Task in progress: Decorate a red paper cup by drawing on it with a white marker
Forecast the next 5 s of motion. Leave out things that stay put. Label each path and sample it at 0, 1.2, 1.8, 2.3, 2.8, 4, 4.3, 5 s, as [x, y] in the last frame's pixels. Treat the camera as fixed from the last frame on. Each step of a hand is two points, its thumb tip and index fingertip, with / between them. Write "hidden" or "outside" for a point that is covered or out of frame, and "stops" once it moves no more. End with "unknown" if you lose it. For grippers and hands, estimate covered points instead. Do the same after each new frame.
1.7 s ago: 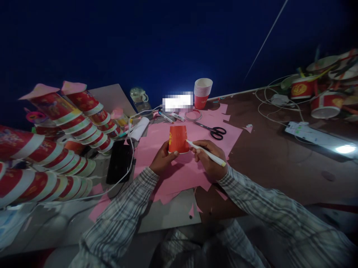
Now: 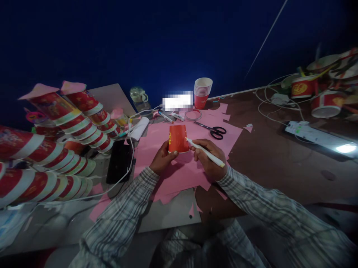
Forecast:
right hand: [196, 149]/[192, 143] [196, 150]/[191, 145] [196, 150]/[192, 145] [195, 151]/[190, 146] [196, 151]/[191, 147] [202, 146]/[200, 132] [196, 149]/[194, 136] [191, 156]/[189, 139]

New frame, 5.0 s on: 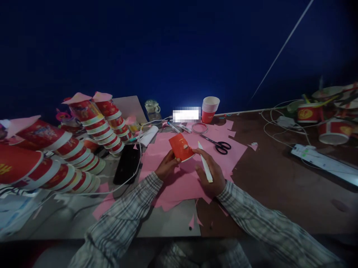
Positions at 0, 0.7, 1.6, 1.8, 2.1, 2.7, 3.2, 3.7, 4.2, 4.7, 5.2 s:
white marker: [205, 164] [206, 165] [207, 163] [206, 164] [202, 170] [196, 181] [194, 180] [208, 169] [205, 167] stops
right hand: [196, 166]/[195, 150] [196, 168]/[196, 151] [197, 167]/[198, 150] [196, 168]/[196, 150] [193, 173]/[191, 156] [188, 185]/[182, 169] [187, 185]/[182, 168] [198, 172]/[194, 156] [198, 165]/[191, 156] [197, 164]/[191, 156] [195, 164]/[190, 155]

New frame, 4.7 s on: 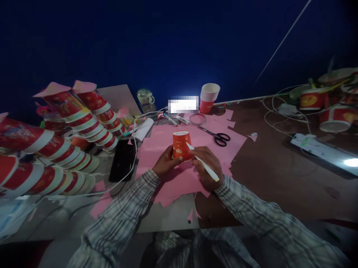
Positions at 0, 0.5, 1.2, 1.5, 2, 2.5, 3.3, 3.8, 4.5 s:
white marker: [203, 163] [202, 163] [202, 164] [202, 164] [204, 163] [203, 164] [209, 160] stops

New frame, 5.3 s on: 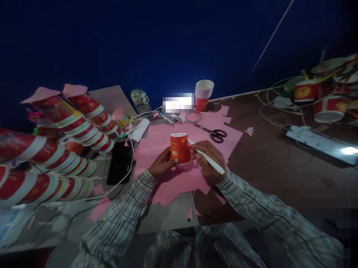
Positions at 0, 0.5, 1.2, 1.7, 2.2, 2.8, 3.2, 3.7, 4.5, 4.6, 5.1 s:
red paper cup with yellow designs: [180, 148] [180, 148] [176, 145] stops
white marker: [207, 157] [204, 160] [209, 153] [205, 156] [202, 161] [209, 158] [201, 162] [199, 163] [200, 166] [202, 166] [204, 159]
left hand: [181, 160]/[182, 147] [181, 160]/[182, 148] [174, 155]/[179, 146] [171, 147]/[178, 142] [173, 149]/[176, 142] [178, 155]/[178, 144] stops
right hand: [197, 154]/[190, 148] [195, 159]/[188, 151] [199, 151]/[196, 138] [195, 155]/[192, 142] [191, 162]/[186, 149] [205, 160]/[195, 146] [192, 160]/[185, 153] [189, 162]/[183, 156] [191, 163]/[184, 159] [192, 163]/[185, 160] [194, 156]/[188, 151]

